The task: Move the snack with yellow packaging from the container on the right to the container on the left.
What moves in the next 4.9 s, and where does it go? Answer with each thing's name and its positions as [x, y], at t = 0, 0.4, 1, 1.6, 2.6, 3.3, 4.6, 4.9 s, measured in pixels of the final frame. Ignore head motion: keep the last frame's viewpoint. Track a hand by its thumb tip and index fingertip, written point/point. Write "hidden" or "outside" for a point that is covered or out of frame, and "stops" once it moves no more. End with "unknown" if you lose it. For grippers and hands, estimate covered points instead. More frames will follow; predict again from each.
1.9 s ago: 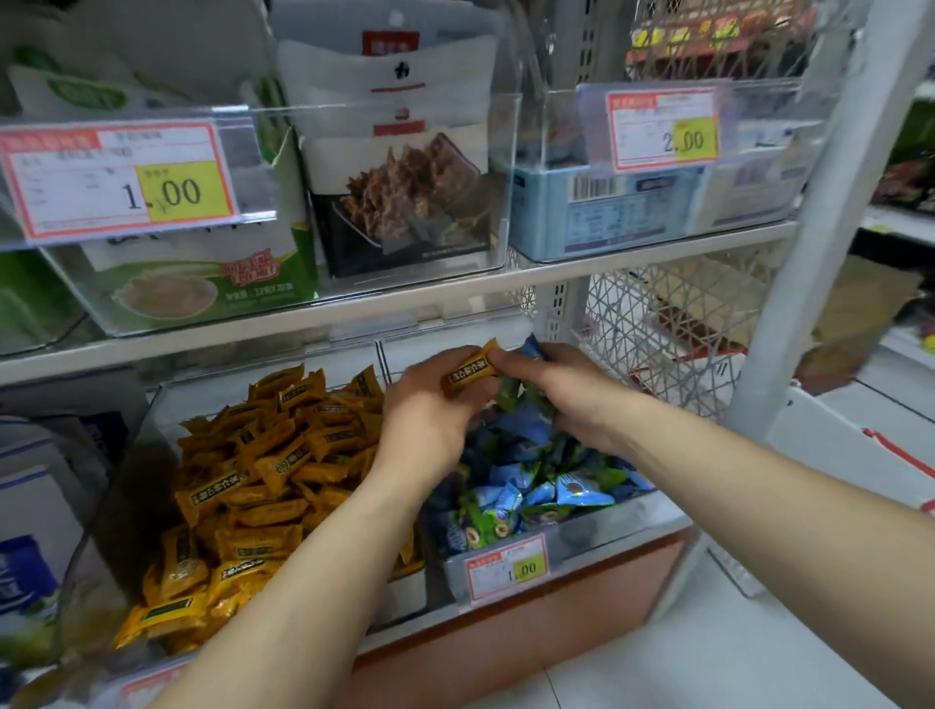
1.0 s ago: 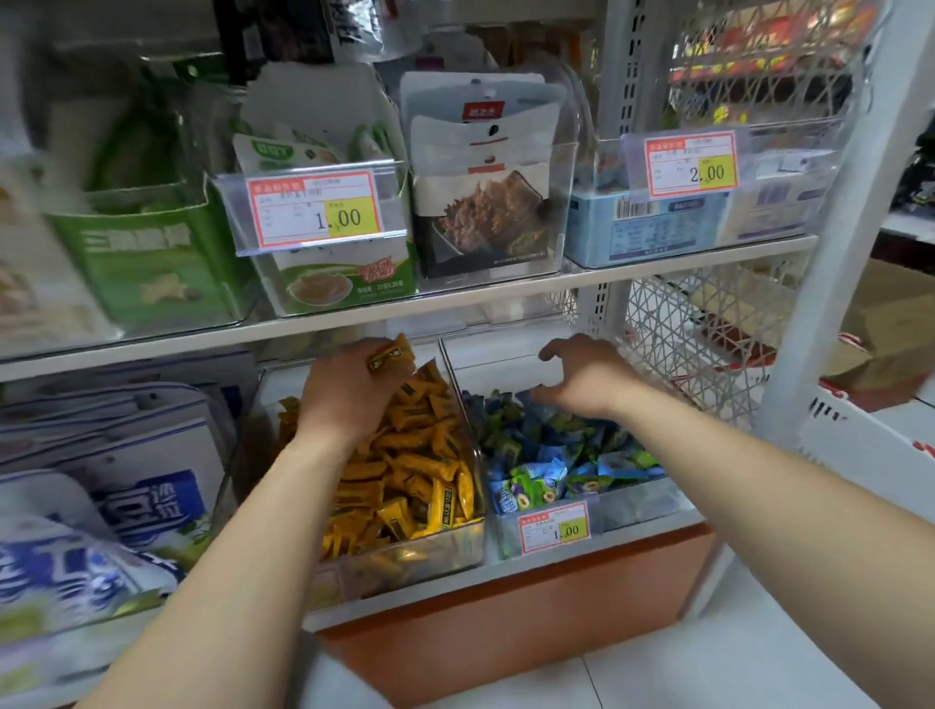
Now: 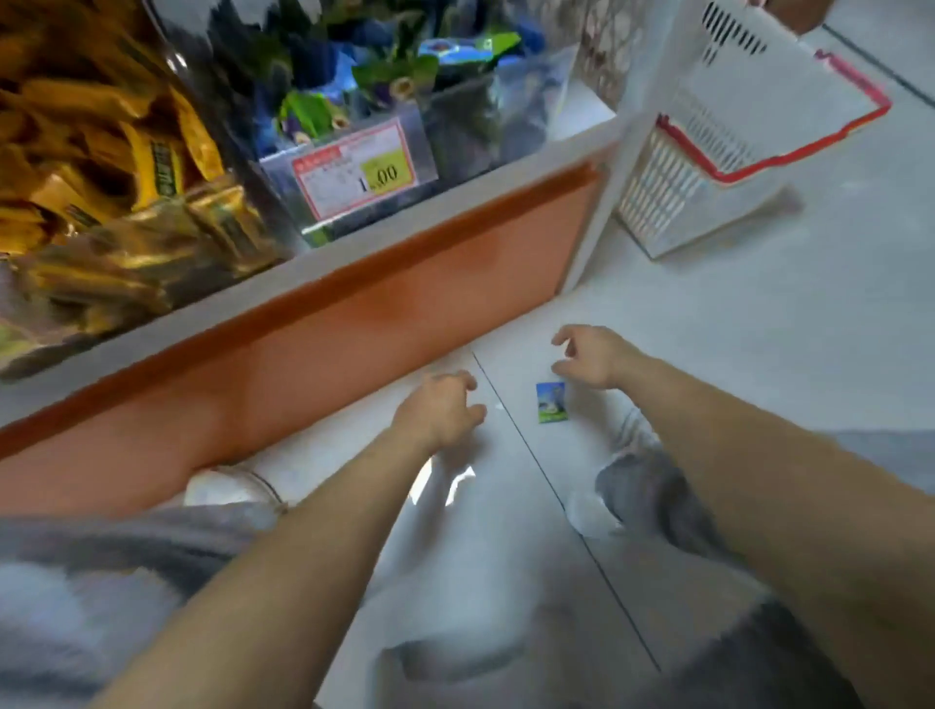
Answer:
blue and green snack packet: [551, 401] [534, 417] [439, 202] hidden hidden hidden hidden hidden
left hand: [481, 406]/[473, 384] [485, 414]/[482, 402] [458, 225]/[475, 223] outside [507, 42]/[509, 29] [490, 106]/[496, 62] [422, 7]/[416, 10] outside
right hand: [558, 369]/[556, 346] [531, 422]/[530, 405] [470, 222]/[472, 187] outside outside outside outside outside

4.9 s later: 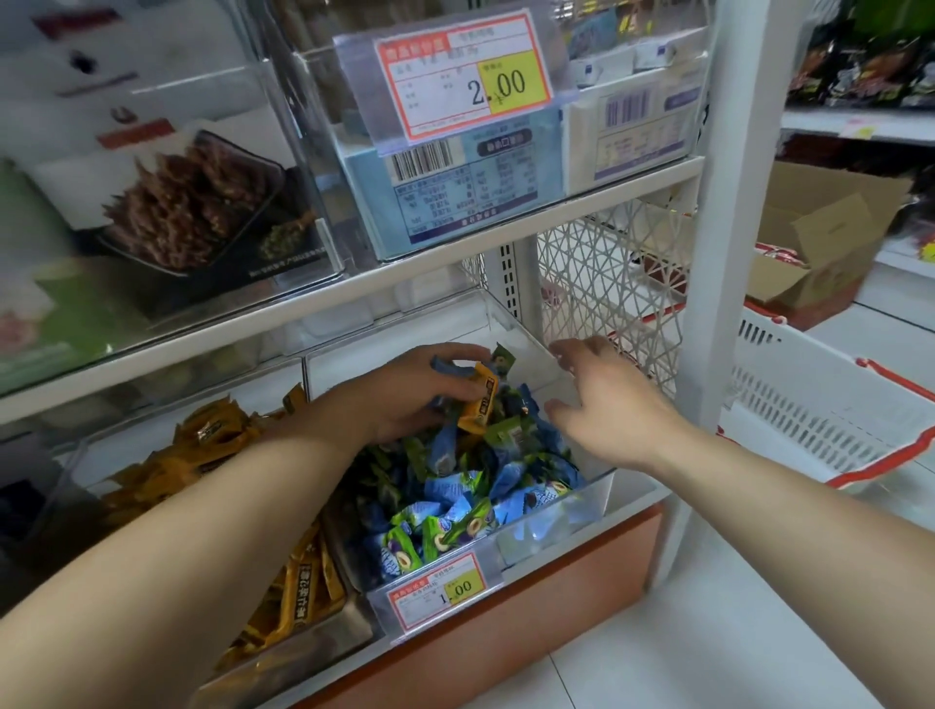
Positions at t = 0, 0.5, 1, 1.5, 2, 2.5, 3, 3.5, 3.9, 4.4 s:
yellow snack packet: [479, 399] [418, 404] [417, 403] [441, 396] [220, 415] hidden hidden hidden hidden hidden
yellow snack packet: hidden hidden [466, 432] [468, 393] [249, 405] hidden hidden hidden hidden hidden
left hand: [482, 393]/[496, 362] [426, 424]/[436, 399] [426, 410]/[433, 388] [442, 371]/[447, 358] [266, 419]/[254, 376] [316, 502]/[307, 446] [333, 510]/[325, 438] [331, 509]/[330, 436] stops
right hand: [551, 398]/[549, 336] [472, 409]/[441, 404] [465, 431]/[453, 426] [469, 372]/[462, 362] [348, 419]/[339, 420] [359, 527]/[345, 517] [436, 471]/[429, 416] [380, 500]/[363, 447] [443, 456]/[429, 421] [445, 500]/[430, 441]

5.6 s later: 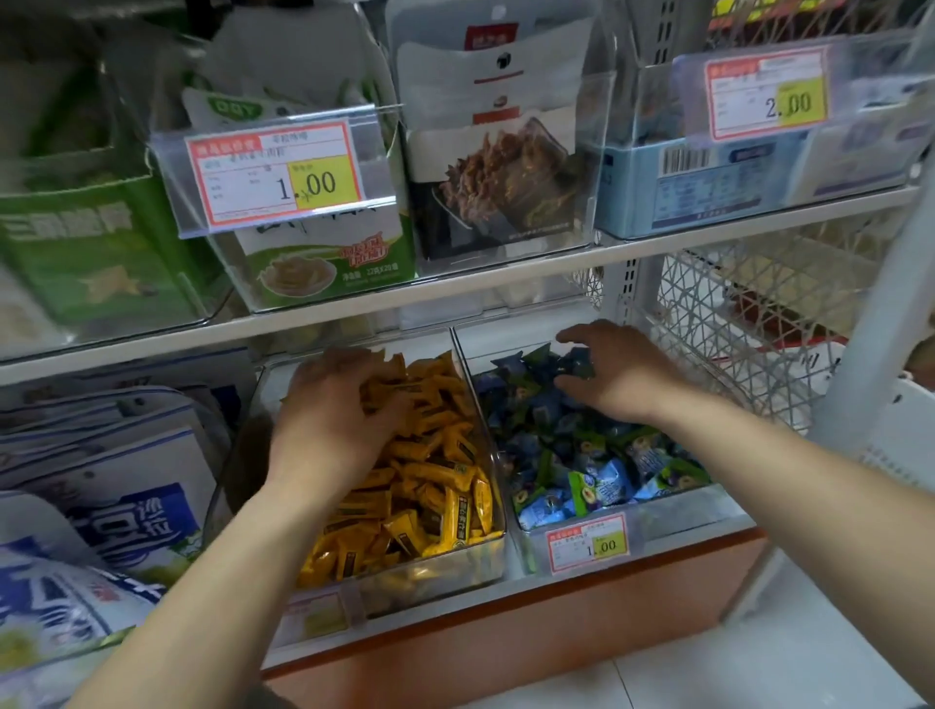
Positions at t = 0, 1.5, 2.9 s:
left hand: [403, 390]/[399, 368] [410, 437]/[405, 399] [453, 437]/[428, 399]
right hand: [553, 380]/[554, 340] [516, 457]/[515, 402] [520, 452]/[530, 399]

